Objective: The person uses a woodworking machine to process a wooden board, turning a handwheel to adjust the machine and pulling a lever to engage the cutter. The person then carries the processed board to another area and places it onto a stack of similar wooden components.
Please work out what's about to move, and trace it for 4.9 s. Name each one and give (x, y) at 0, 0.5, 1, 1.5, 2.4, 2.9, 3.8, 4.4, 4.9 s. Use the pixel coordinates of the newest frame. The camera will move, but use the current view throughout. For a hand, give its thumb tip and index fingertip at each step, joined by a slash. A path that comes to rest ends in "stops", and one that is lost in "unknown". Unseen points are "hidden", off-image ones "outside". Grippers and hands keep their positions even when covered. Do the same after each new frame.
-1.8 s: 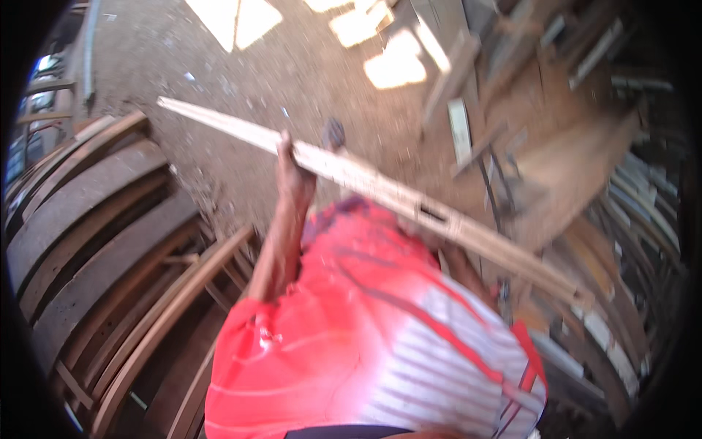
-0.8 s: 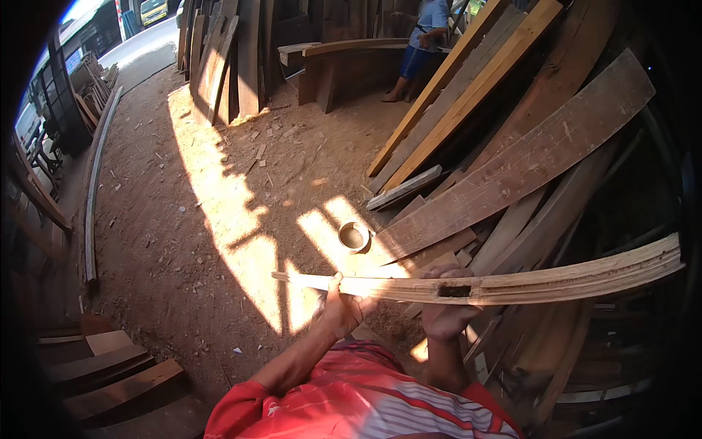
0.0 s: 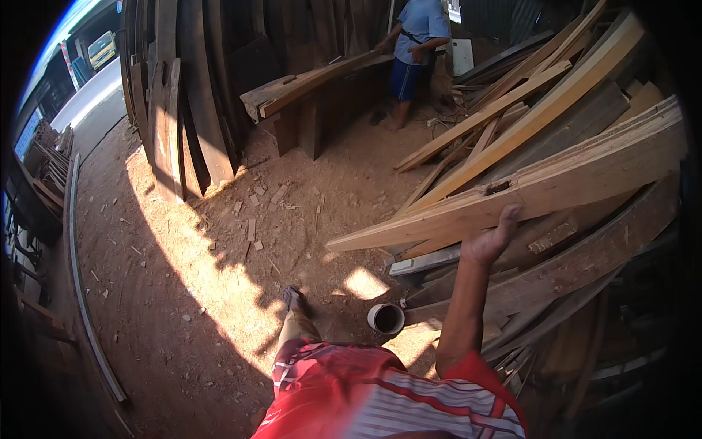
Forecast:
long mortised wooden plank: (488, 205) (444, 107) (448, 111) (442, 120) (443, 97) (457, 114) (446, 104) (443, 93) (440, 98)
left hand: (265, 391)/(268, 396) (245, 205)/(245, 211) (370, 145)/(362, 120) (397, 127)/(397, 106) (394, 105)/(397, 97) (407, 119)/(411, 107) (401, 103)/(410, 97) (396, 96)/(405, 97) (394, 96)/(403, 99)
right hand: (512, 205)/(507, 189) (430, 88)/(436, 90) (418, 99)/(417, 105) (413, 86)/(415, 92) (406, 75)/(409, 78) (426, 86)/(429, 90) (425, 79)/(424, 86) (416, 73)/(418, 80) (414, 79)/(418, 87)

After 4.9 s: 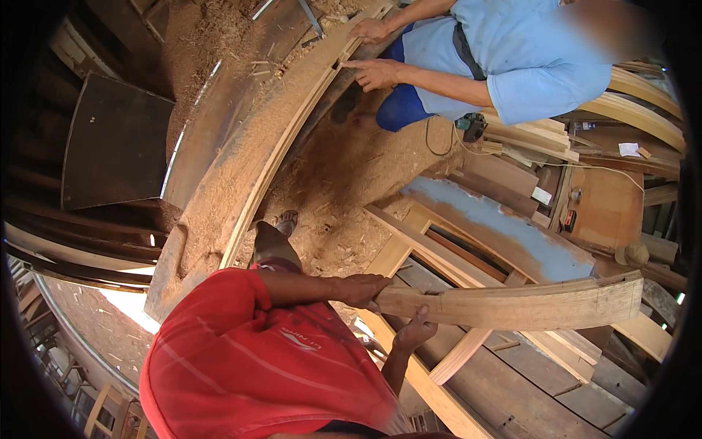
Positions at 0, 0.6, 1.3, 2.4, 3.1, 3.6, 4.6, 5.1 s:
long mortised wooden plank: (452, 307) (451, 324) (449, 313) (493, 299) (471, 289) stops
left hand: (376, 313)/(392, 282) (379, 319)/(398, 290) (412, 304)/(434, 269) outside (300, 175)/(290, 136) (259, 201)/(250, 170) (264, 200)/(256, 175) (262, 201)/(255, 174)
right hand: (422, 307)/(424, 298) (435, 323)/(431, 324) (466, 339)/(455, 334) (507, 308)/(496, 308) (369, 296)/(364, 301) (383, 294)/(379, 300) (353, 301)/(348, 307) (355, 295)/(349, 301)

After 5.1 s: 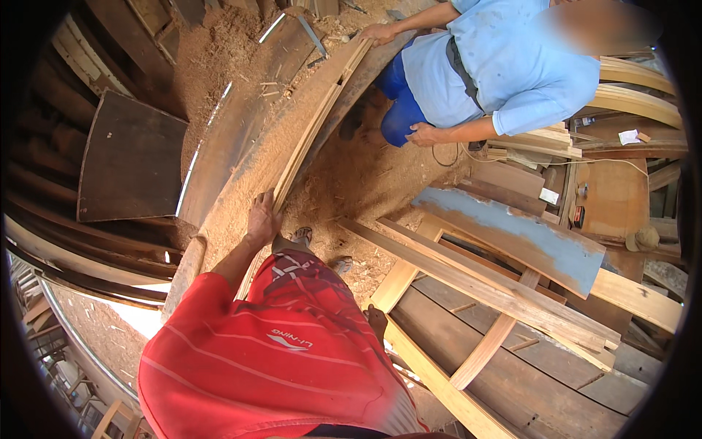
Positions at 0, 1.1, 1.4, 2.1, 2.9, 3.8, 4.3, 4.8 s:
left hand: (279, 214)/(270, 188) (276, 213)/(268, 189) (282, 211)/(271, 189) (274, 211)/(272, 188) (289, 214)/(282, 193) (299, 176)/(291, 161) (294, 154)/(289, 135) (329, 254)/(334, 249)
right hand: (372, 304)/(367, 310) (368, 312)/(364, 317) (360, 317)/(359, 321) (375, 312)/(371, 316) (354, 356)/(349, 364) (354, 357)/(350, 363) (351, 344)/(350, 349) (378, 344)/(371, 345)

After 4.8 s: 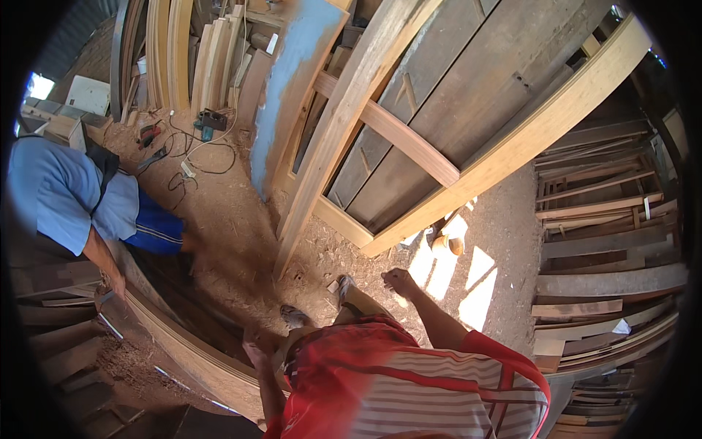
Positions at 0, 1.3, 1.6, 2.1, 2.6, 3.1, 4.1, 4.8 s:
long mortised wooden plank: (340, 119) (364, 123) (419, 178) (421, 173) (422, 171) (421, 168) (423, 180) (429, 179)
long mortised wooden plank: (332, 101) (332, 101) (332, 101) (332, 101) (332, 101) (332, 101) (347, 91) (396, 95)
left hand: (256, 328)/(253, 321) (361, 171)/(337, 153) (389, 206)/(377, 194) (387, 199)/(375, 187) (385, 197)/(373, 187) (384, 195)/(371, 186) (339, 122)/(318, 112) (360, 140)/(347, 130)
right hand: (378, 274)/(382, 278) (416, 168)/(415, 158) (471, 141)/(436, 139) (464, 134)/(436, 136) (464, 131)/(432, 135) (466, 132)/(436, 131) (457, 140)/(434, 148) (464, 140)/(436, 146)

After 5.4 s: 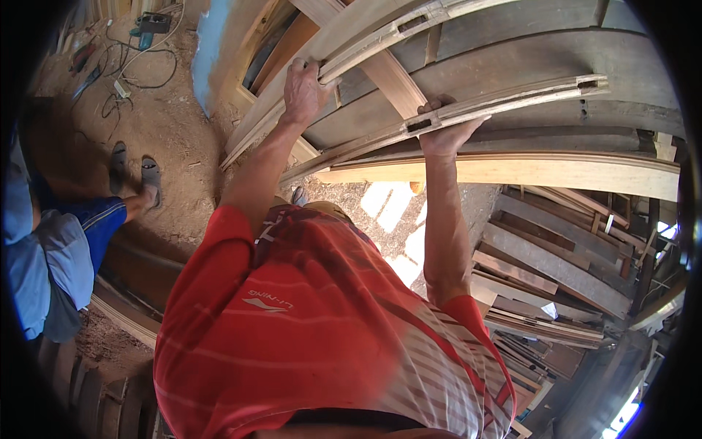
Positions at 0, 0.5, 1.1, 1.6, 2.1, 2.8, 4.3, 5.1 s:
long mortised wooden plank: (411, 24) (415, 23) (415, 20) (412, 22) (442, 82) stops
long mortised wooden plank: (356, 22) (356, 22) (356, 22) (356, 22) (356, 22) (398, 4) (433, 29) (422, 34)
left hand: (338, 81)/(321, 64) (338, 79)/(319, 65) (337, 79)/(319, 65) (334, 82)/(317, 68) (352, 118)/(342, 103) (352, 44)/(333, 18) (367, 69)/(353, 53) (360, 71)/(349, 54)
right hand: (491, 118)/(445, 101) (491, 113)/(444, 99) (490, 108)/(441, 95) (487, 107)/(441, 96) (480, 106)/(443, 97) (466, 99)/(447, 93) (477, 105)/(451, 107) (472, 104)/(447, 97)

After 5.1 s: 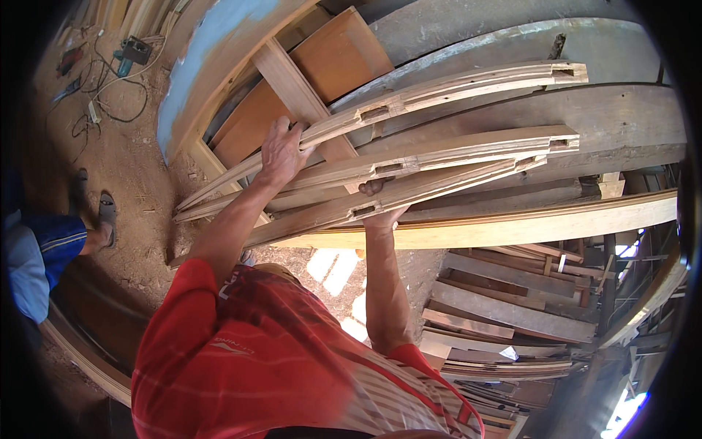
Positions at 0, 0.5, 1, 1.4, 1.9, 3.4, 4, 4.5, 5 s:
long mortised wooden plank: (388, 167) (388, 167) (388, 167) (388, 167) (382, 162) (321, 132) (85, 279) (315, 377) (462, 332)
long mortised wooden plank: (374, 112) (369, 111) (381, 114) (375, 112) (375, 112) (320, 107) (85, 228) (323, 292) (456, 344)
left hand: (312, 146)/(304, 128) (310, 147)/(304, 128) (322, 150)/(310, 122) (355, 184)/(352, 156) (339, 181)/(342, 160) (294, 167)/(270, 131) (29, 253)/(30, 207) (306, 402)/(249, 326) (450, 353)/(450, 323)
right hand: (415, 179)/(392, 173) (412, 177)/(393, 173) (415, 180)/(393, 181) (417, 175)/(395, 174) (416, 179)/(387, 170) (345, 244)/(337, 238) (310, 321)/(309, 325) (351, 341)/(342, 333) (416, 364)/(418, 336)

